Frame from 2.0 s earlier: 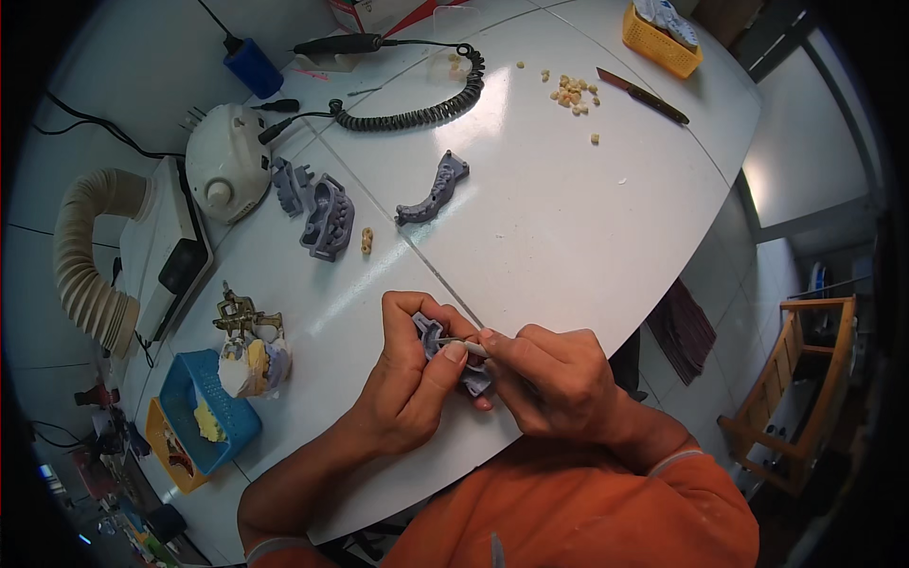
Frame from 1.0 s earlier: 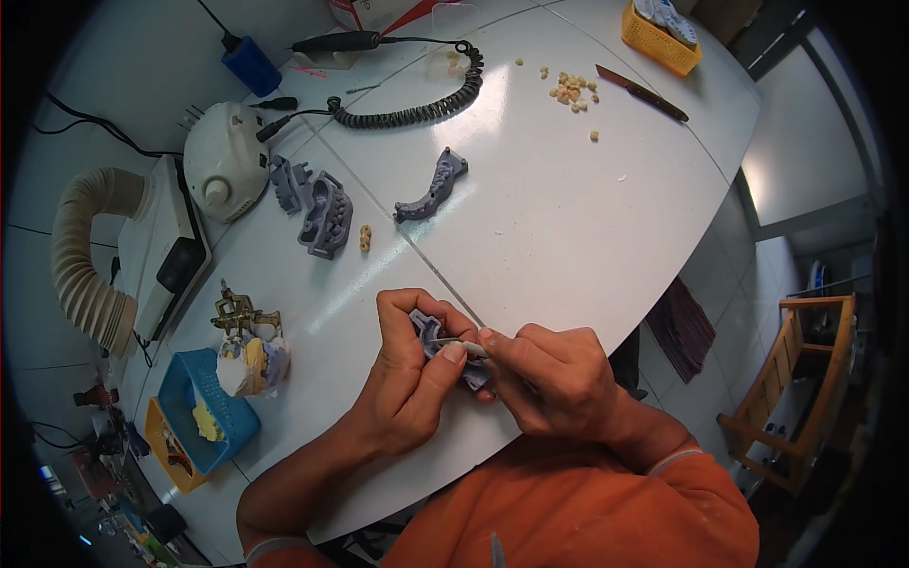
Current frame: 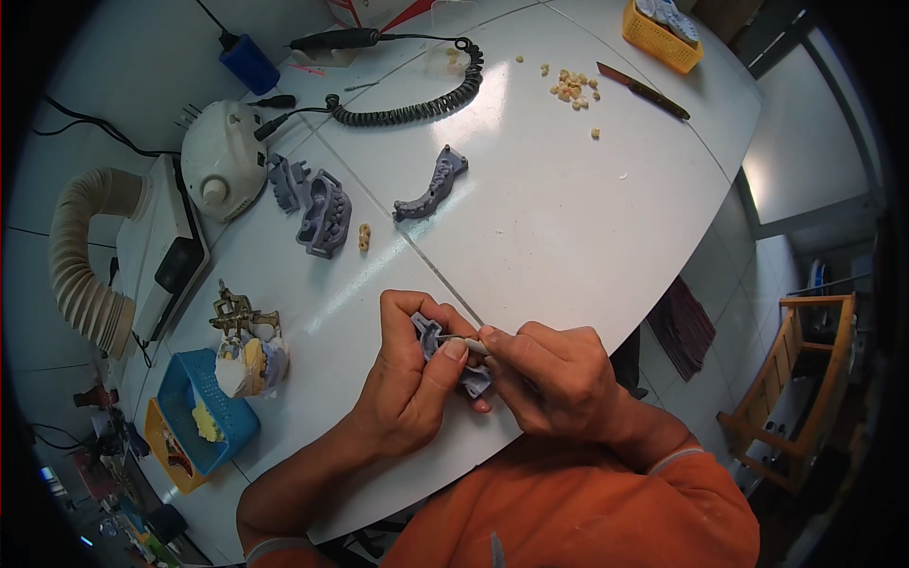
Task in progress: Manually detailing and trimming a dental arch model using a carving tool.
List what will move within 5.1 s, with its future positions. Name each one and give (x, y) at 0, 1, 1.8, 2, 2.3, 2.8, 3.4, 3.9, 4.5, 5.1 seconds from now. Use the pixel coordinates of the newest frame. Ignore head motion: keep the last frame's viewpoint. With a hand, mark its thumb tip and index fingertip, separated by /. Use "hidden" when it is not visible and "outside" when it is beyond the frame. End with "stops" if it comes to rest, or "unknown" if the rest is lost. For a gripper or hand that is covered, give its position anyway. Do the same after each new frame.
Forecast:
metal carving scalpel: (479, 348) (480, 342) (483, 344) (496, 338) (501, 333) (486, 337) stops
left hand: (458, 341)/(445, 322) (457, 336)/(443, 321) (461, 340)/(446, 310) (465, 341)/(454, 289) (461, 341)/(453, 264) (464, 345)/(450, 278) (461, 336)/(445, 281) (466, 343)/(439, 276) (459, 333)/(449, 285) (460, 335)/(453, 296)
right hand: (492, 365)/(483, 332) (492, 362)/(484, 328) (502, 357)/(488, 328) (507, 355)/(500, 325) (515, 348)/(512, 319) (499, 354)/(495, 325) (502, 351)/(491, 324) (496, 355)/(491, 326) (497, 356)/(490, 325) (504, 355)/(492, 326)

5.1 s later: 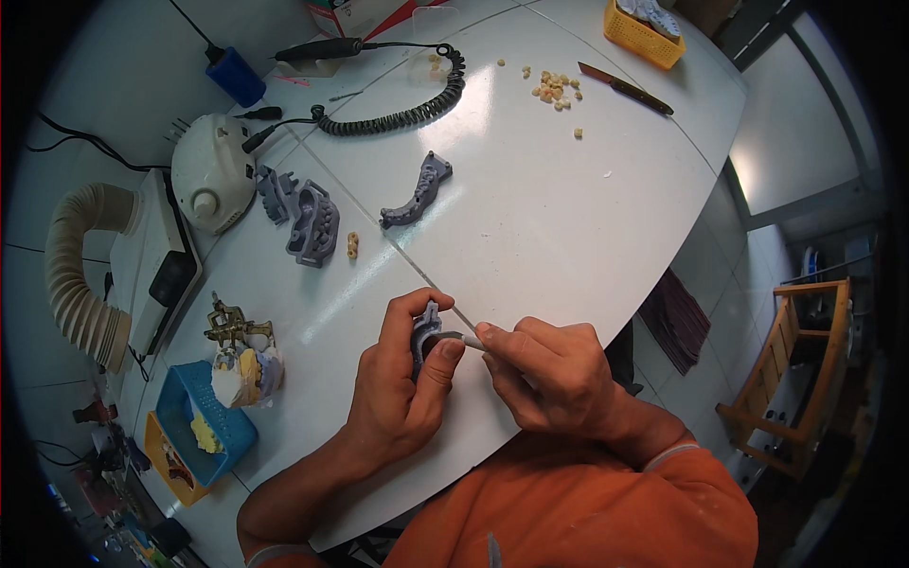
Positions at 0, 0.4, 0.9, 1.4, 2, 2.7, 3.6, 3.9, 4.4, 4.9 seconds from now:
metal carving scalpel: (474, 344) (474, 343) (474, 343) (475, 343) (476, 343) hidden (482, 340) (479, 337) (493, 324) (494, 325)
left hand: (450, 338)/(443, 300) (454, 341)/(442, 306) (450, 337)/(443, 306) (451, 336)/(444, 310) (456, 339)/(444, 314) (456, 333)/(444, 314) (459, 337)/(440, 299) (454, 337)/(428, 282) (436, 332)/(435, 278) (431, 338)/(434, 275)

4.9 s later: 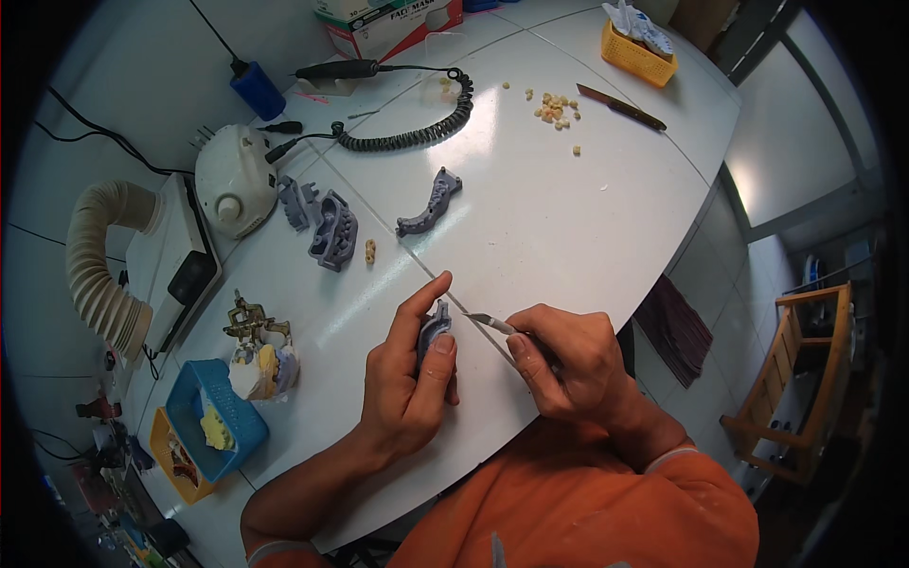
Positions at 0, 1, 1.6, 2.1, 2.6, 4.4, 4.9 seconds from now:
metal carving scalpel: (501, 327) (488, 339) (481, 345) (481, 343) (481, 344) hidden hidden
left hand: (443, 337)/(445, 281) (442, 337)/(444, 284) (460, 348)/(449, 290) (460, 344)/(453, 297) unknown
right hand: (509, 339)/(510, 336) (490, 349)/(513, 356) (486, 356)/(508, 361) stops

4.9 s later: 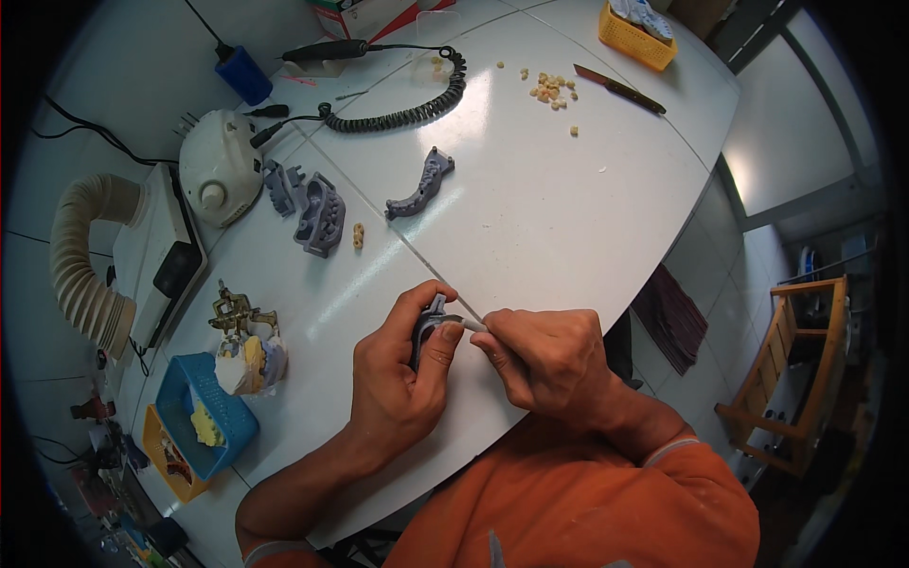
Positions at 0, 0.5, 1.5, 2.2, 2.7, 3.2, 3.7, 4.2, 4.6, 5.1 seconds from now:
gray dental arch model: (423, 327) (422, 326) (417, 320) (447, 321) (442, 324) (444, 325) (439, 327) (428, 323) (432, 327) (434, 328)
metal carving scalpel: hidden (477, 326) (499, 306) (495, 311) (486, 326) (488, 328) (483, 329) (476, 322) (480, 326) (481, 329)
left hand: (453, 323)/(449, 295) (453, 321)/(448, 295) (453, 325)/(435, 284) (456, 334)/(456, 303) (467, 337)/(445, 306) (465, 339)/(444, 308) (460, 338)/(443, 310) stops

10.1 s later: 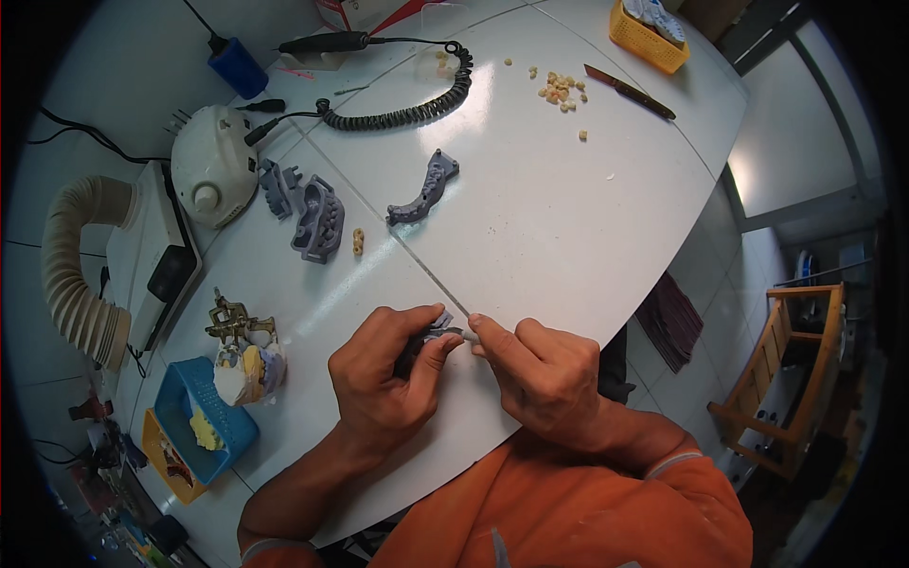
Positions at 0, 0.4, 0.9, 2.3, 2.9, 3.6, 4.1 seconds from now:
gray dental arch model: (426, 332) (421, 329) (419, 325) (416, 315) (402, 306) (398, 326) (384, 336)
metal carving scalpel: (470, 337) (467, 333) (465, 328) (466, 315) (507, 277) (466, 319) (442, 333)
left hand: (450, 335)/(437, 312) (446, 329)/(434, 306) (444, 323)/(433, 299) (440, 306)/(430, 287) (408, 312)/(414, 273) (403, 327)/(412, 290) (416, 325)/(420, 299)
right hand: (481, 348)/(474, 317) (479, 346)/(473, 312) (477, 343)/(470, 307) (477, 334)/(469, 290) (508, 294)/(498, 281) (470, 332)/(493, 332) (452, 345)/(480, 347)

